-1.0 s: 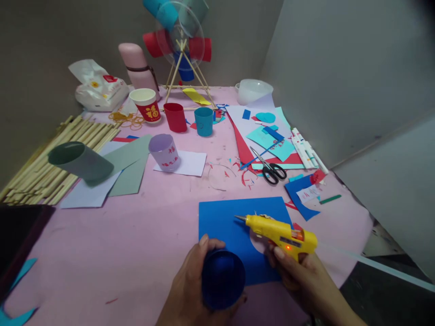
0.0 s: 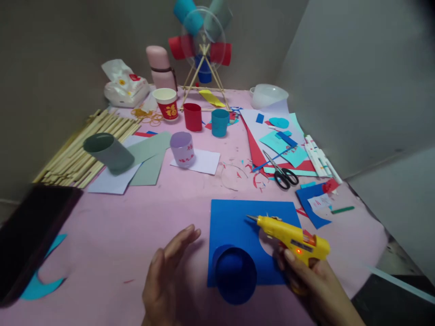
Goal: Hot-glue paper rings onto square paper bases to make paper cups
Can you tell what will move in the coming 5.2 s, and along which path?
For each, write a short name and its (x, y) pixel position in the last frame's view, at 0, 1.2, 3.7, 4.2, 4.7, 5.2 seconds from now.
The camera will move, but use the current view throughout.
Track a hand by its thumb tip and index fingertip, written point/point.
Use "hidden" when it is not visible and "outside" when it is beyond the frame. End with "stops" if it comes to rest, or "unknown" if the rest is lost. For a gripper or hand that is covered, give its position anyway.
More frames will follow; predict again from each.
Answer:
yellow hot glue gun: (298, 240) (296, 237) (299, 242) (294, 253) (301, 240) (320, 223)
right hand: (284, 249)/(280, 258) (280, 245)/(278, 262) (288, 252)/(286, 273) (286, 268)/(273, 259) (288, 250)/(285, 262) (312, 228)/(299, 239)

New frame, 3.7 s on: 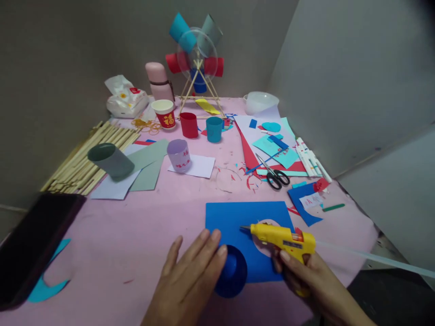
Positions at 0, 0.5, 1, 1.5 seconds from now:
yellow hot glue gun: (288, 239) (282, 249) (289, 236) (306, 220)
left hand: (220, 301)/(223, 250) (231, 291)/(224, 233) (241, 284)/(269, 257) (274, 287)/(264, 231)
right hand: (278, 248)/(277, 269) (275, 263)/(264, 256) (277, 246)/(276, 259) (298, 225)/(289, 236)

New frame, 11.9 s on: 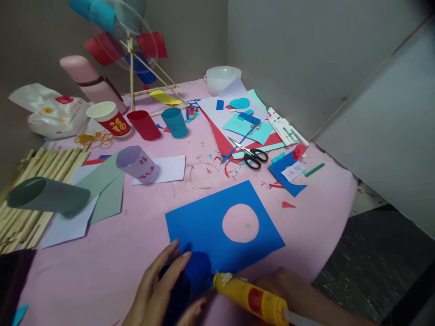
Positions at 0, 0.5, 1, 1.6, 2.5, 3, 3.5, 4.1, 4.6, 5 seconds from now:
yellow hot glue gun: (254, 299) (251, 298) (248, 297) (246, 317) (247, 312) (251, 304) (247, 293) (243, 281) (246, 293) (245, 306)

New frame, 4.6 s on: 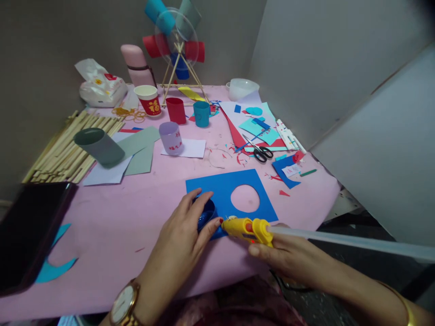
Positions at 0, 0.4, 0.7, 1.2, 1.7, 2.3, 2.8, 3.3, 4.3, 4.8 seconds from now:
yellow hot glue gun: (249, 230) (246, 241) (244, 242) (241, 249) (242, 248) (250, 241) (265, 219) (268, 211) (297, 189) (301, 174)
left hand: (216, 217)/(210, 194) (218, 218)/(211, 195) (220, 218)/(213, 194) (218, 216)/(212, 193) (218, 215)/(212, 193) (220, 217)/(213, 194) (223, 220)/(217, 196) (219, 219)/(216, 200) (202, 222)/(211, 197) unknown
right hand: (245, 250)/(233, 244) (242, 263)/(254, 272) (242, 264)/(254, 274) (239, 275)/(255, 279) (240, 271)/(245, 277) (244, 259)/(249, 268) (264, 223)/(268, 256) (272, 212)/(271, 245) (305, 184)/(279, 198) (306, 173)/(292, 183)

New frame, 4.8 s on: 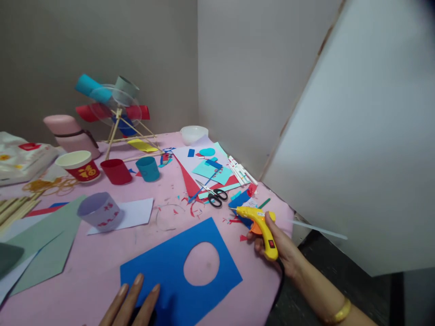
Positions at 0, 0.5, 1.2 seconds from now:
right hand: (262, 214)/(251, 232) (261, 222)/(254, 241) (261, 226)/(255, 243)

